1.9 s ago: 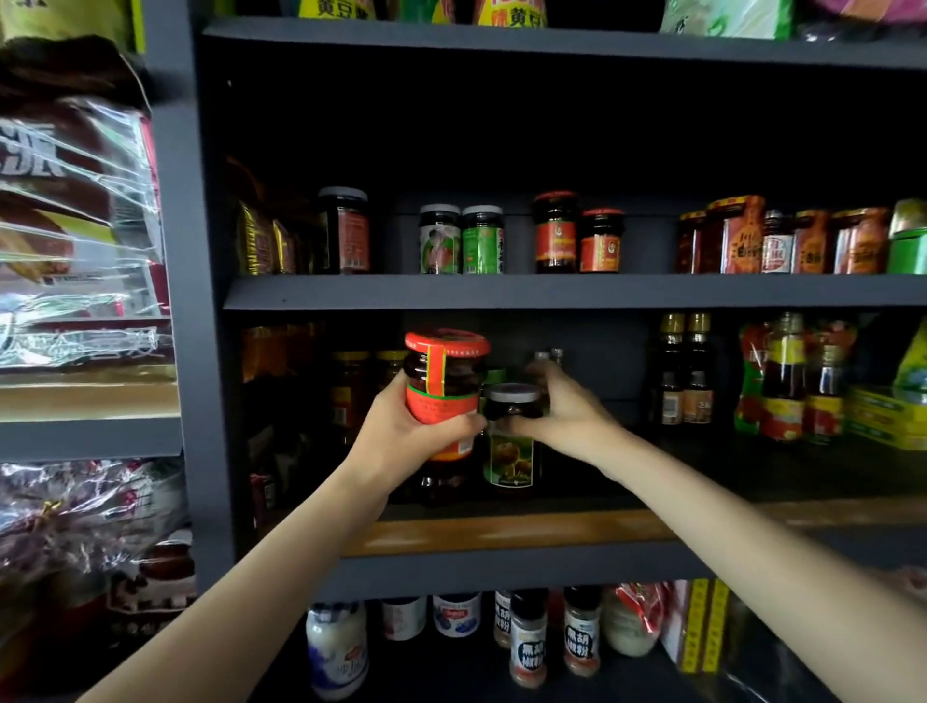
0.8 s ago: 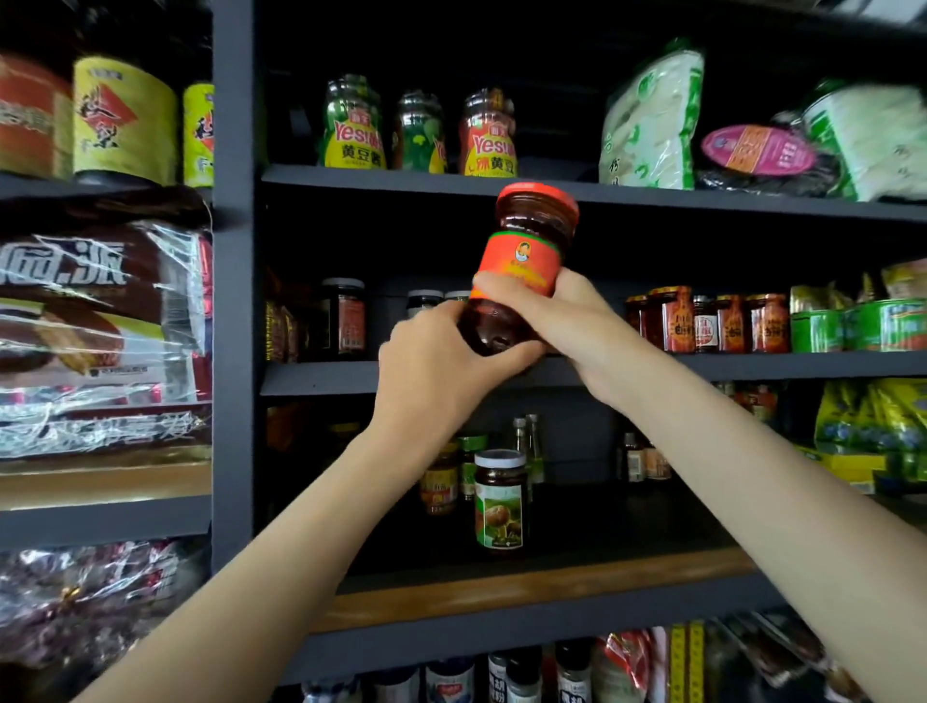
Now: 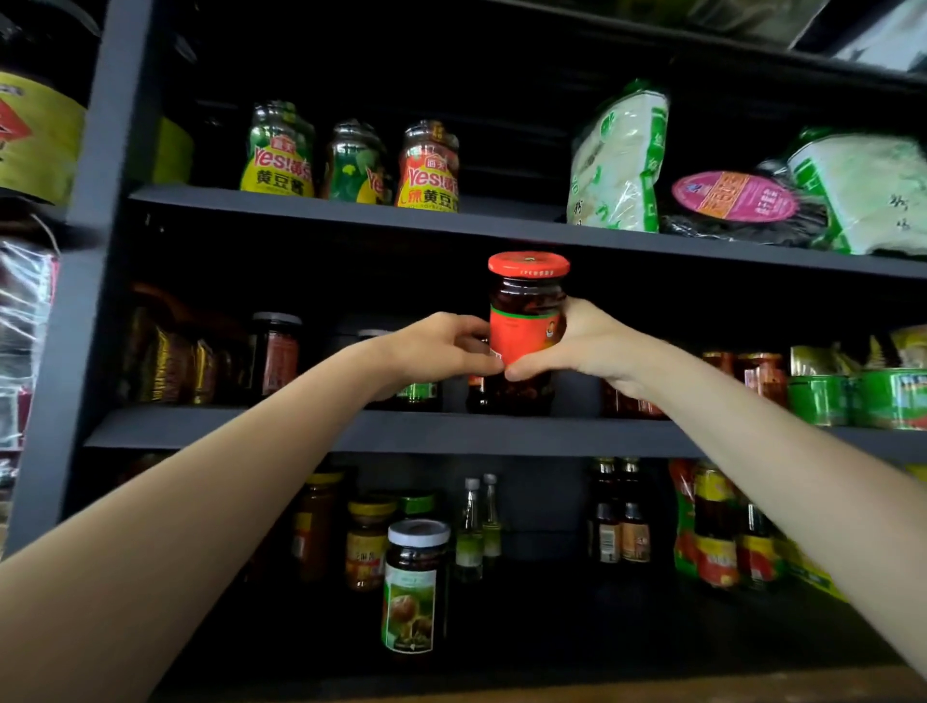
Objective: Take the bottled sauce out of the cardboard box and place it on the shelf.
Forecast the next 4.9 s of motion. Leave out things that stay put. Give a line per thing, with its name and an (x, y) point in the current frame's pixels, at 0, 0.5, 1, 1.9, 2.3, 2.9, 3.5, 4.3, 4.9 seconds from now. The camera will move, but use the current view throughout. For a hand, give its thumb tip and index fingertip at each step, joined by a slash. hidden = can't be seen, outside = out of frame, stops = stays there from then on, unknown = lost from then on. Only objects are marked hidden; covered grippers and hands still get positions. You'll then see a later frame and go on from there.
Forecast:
tall red-lidded chili sauce jar: (524, 330) (510, 356) (505, 358) (483, 356) stops
white-lidded sauce jar with green label: (416, 587) (416, 587) (416, 587) (416, 587) (416, 587) (432, 558) (424, 565) (291, 492) (290, 336)
left hand: (499, 367)/(507, 348) (440, 361)/(446, 353) (476, 395)/(498, 367) (462, 351)/(478, 343) (347, 570)/(354, 569) (306, 589)/(322, 578) (370, 580)/(387, 542) (350, 511)/(378, 413) (323, 333)/(331, 322)
right hand: (504, 383)/(500, 322) (477, 375)/(505, 354) (514, 388)/(515, 374) (528, 341)/(503, 347) (421, 587)/(423, 558) (401, 596)/(420, 550) (406, 600)/(415, 556) (382, 563)/(349, 445) (332, 366)/(350, 298)

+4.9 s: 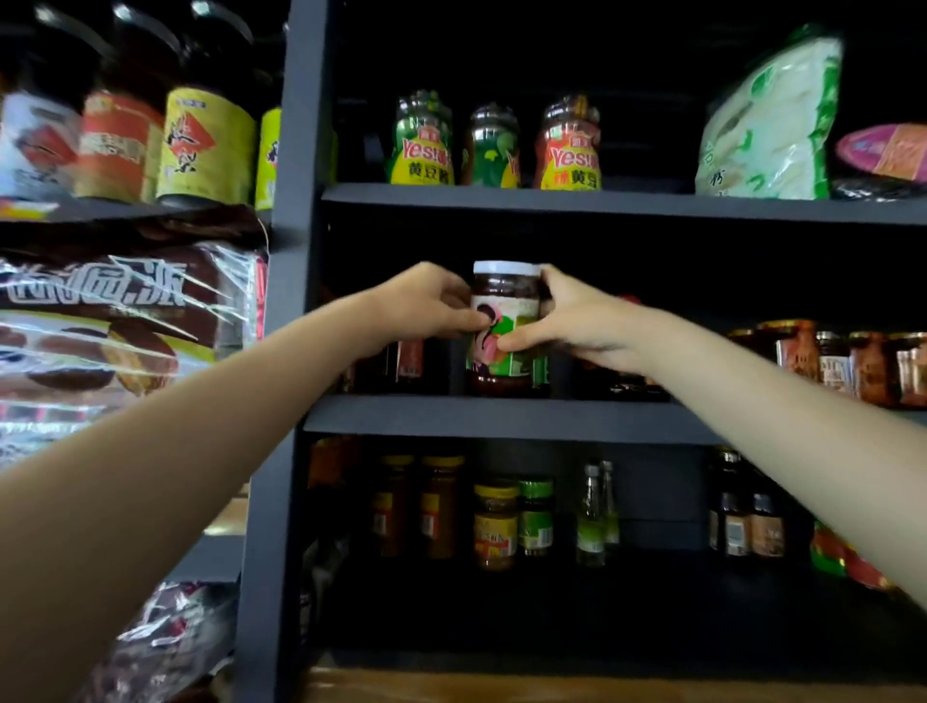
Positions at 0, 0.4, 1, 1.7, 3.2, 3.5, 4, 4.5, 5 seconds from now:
white-lidded sauce jar with green label: (505, 328) (503, 335) (511, 338) (509, 345) (481, 327) stops
white-lidded sauce jar with red label: (408, 359) (408, 359) (408, 359) (407, 338) (395, 339) (411, 338) (419, 341) (440, 346) (444, 345)
left hand: (485, 323)/(483, 312) (464, 356)/(482, 340) (466, 387)/(479, 347) (412, 373)/(428, 338) (402, 373)/(405, 370) (406, 359)/(409, 352) (402, 362)/(405, 358) (407, 379)/(431, 363) (422, 378)/(455, 352)
right hand: (498, 355)/(498, 287) (501, 355)/(513, 301) (536, 370)/(489, 362) (537, 385)/(480, 354) (386, 339)/(377, 321) (407, 326)/(408, 320) (455, 338)/(429, 333) (487, 336)/(455, 341) (517, 331)/(488, 291)

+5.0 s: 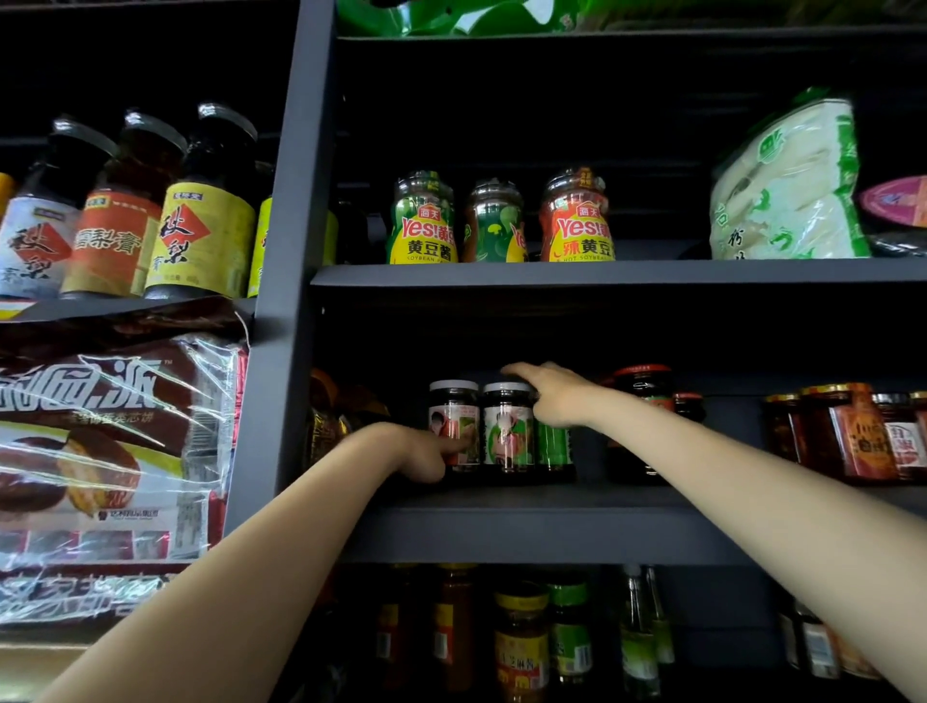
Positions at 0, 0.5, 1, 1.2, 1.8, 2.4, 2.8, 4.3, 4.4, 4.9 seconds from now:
left hand: (429, 468)/(466, 433) (429, 467)/(454, 445) (411, 468)/(417, 458) (416, 467)/(423, 455) (466, 417)/(469, 407) unknown
right hand: (534, 408)/(499, 365) (519, 398)/(493, 376) (485, 453)/(469, 453) (498, 459)/(482, 458) (478, 412)/(461, 437) unknown

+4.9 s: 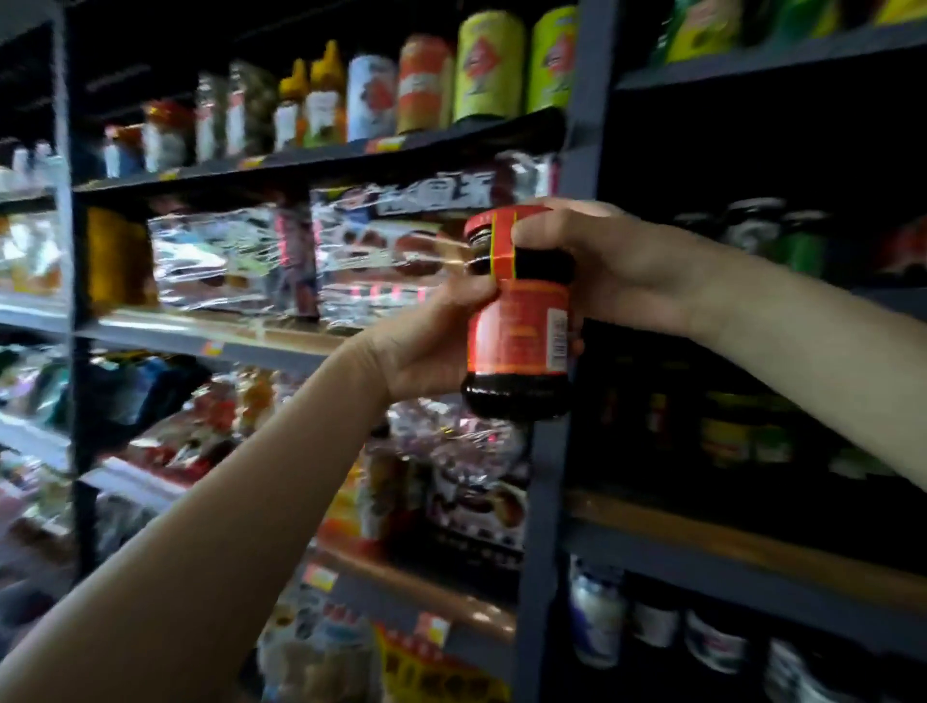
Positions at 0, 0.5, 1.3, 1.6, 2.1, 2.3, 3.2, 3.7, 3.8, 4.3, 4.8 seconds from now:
short red-lidded chili sauce jar: (519, 313) (682, 245) (786, 136) outside outside outside outside outside outside outside outside
left hand: (515, 318)/(569, 315) (730, 263)/(721, 272) (798, 224)/(731, 132) (821, 189)/(817, 173) outside outside (899, 274)/outside (898, 272)/outside (902, 273)/outside outside outside
right hand: (495, 255)/(472, 234) (653, 155)/(672, 163) (743, 108)/(827, 46) outside outside outside outside outside outside outside outside

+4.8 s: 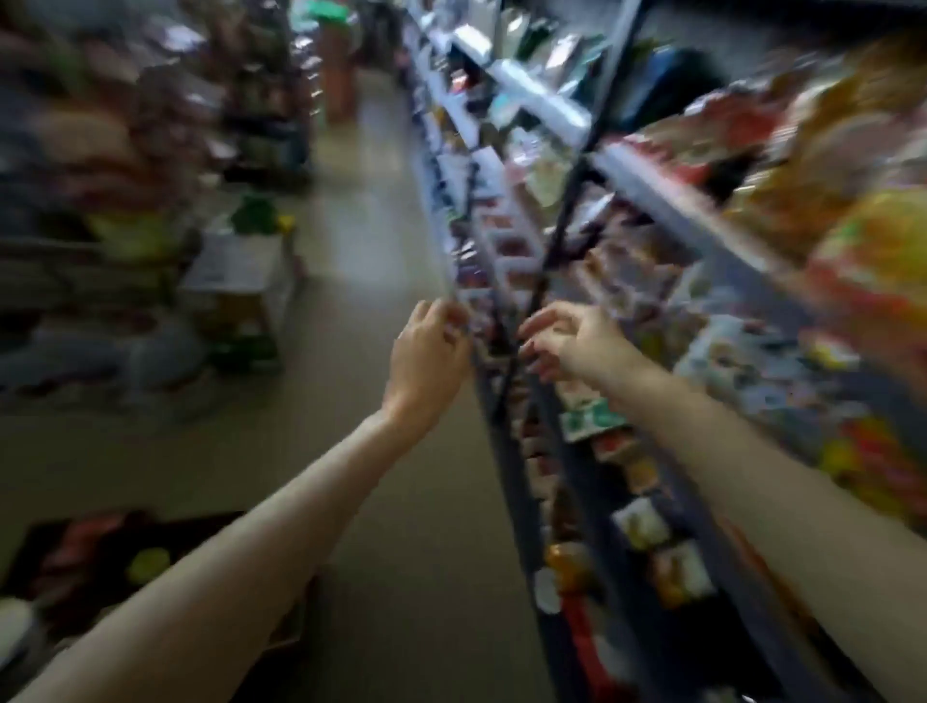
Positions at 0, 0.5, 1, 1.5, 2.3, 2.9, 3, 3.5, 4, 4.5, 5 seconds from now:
white-lidded sauce jar with red label: hidden (233, 565) (245, 579) (323, 429) hidden hidden hidden hidden hidden hidden hidden
left hand: (454, 333)/(459, 325) (211, 521)/(210, 518) (227, 599)/(223, 585) (319, 453)/(340, 435) unknown
right hand: (543, 342)/(525, 340) (282, 522)/(276, 520) (255, 578)/(230, 571) (313, 420)/(325, 400) unknown

